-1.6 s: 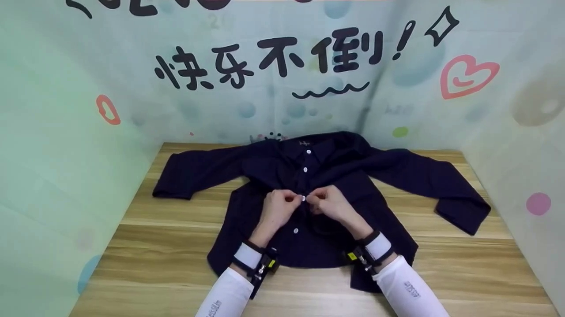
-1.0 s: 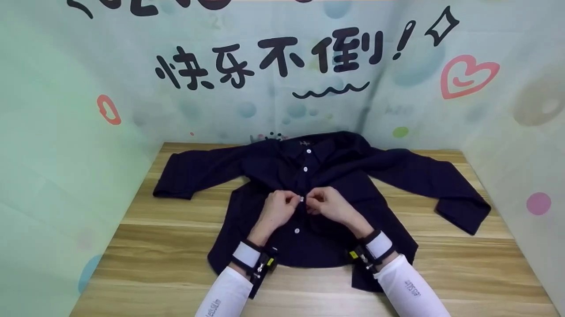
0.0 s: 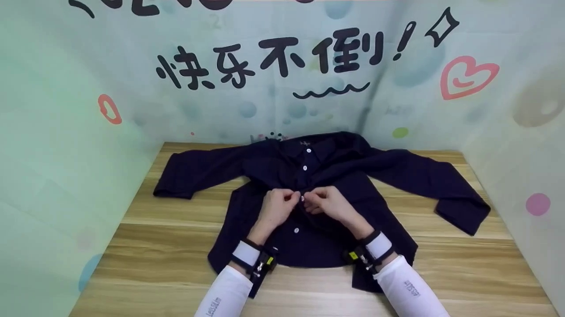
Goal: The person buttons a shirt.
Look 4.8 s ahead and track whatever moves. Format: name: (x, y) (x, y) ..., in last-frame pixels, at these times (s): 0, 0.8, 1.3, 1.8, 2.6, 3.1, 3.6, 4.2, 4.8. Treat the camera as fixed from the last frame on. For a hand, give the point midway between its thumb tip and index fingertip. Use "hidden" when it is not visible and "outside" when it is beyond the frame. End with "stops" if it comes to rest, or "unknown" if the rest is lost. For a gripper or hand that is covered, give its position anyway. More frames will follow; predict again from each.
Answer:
left hand: (294, 192) (296, 192) (296, 195) (282, 214) (286, 198) (289, 215) (281, 211) (278, 194) (282, 193)
right hand: (302, 194) (303, 194) (309, 196) (321, 209) (315, 195) (314, 193) (316, 193) (319, 185) (298, 199)

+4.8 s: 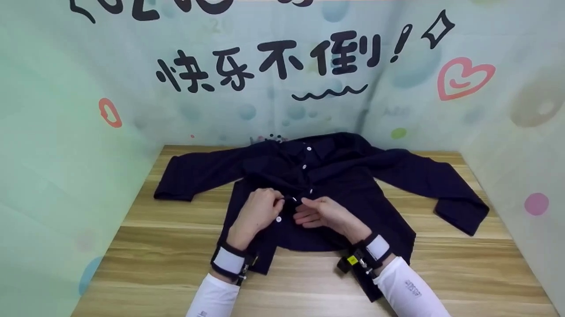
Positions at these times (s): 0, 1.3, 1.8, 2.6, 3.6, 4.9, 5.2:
left hand: (282, 194) (291, 198) (294, 200) (290, 197) (295, 199) stops
right hand: (298, 200) (297, 197) (296, 200) (312, 217) (309, 198) (303, 195) (303, 195)

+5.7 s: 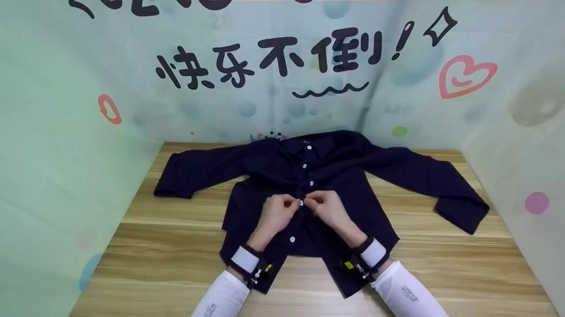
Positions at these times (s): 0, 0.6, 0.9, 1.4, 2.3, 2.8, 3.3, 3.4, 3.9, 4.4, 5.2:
left hand: (298, 195) (296, 194) (296, 196) (297, 196) (296, 195) (297, 195) (295, 202) (292, 204) (285, 233) (287, 217) (289, 205)
right hand: (303, 194) (301, 196) (300, 198) (299, 196) (299, 197) (301, 197) (306, 201) (309, 203) (326, 208) (334, 199) (299, 205)

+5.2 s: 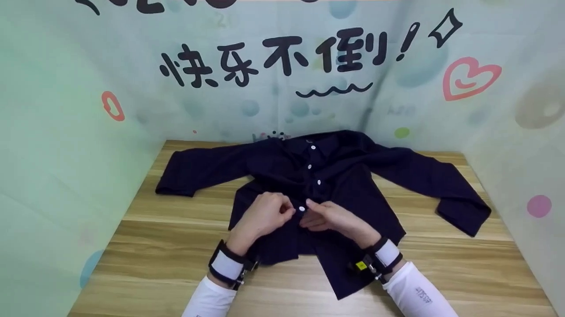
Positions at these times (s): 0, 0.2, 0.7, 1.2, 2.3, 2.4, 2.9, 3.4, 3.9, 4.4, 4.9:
right hand: (301, 204) (299, 201) (300, 210) (297, 205) (311, 237) (311, 238) (317, 233) (311, 213) (307, 204) stops

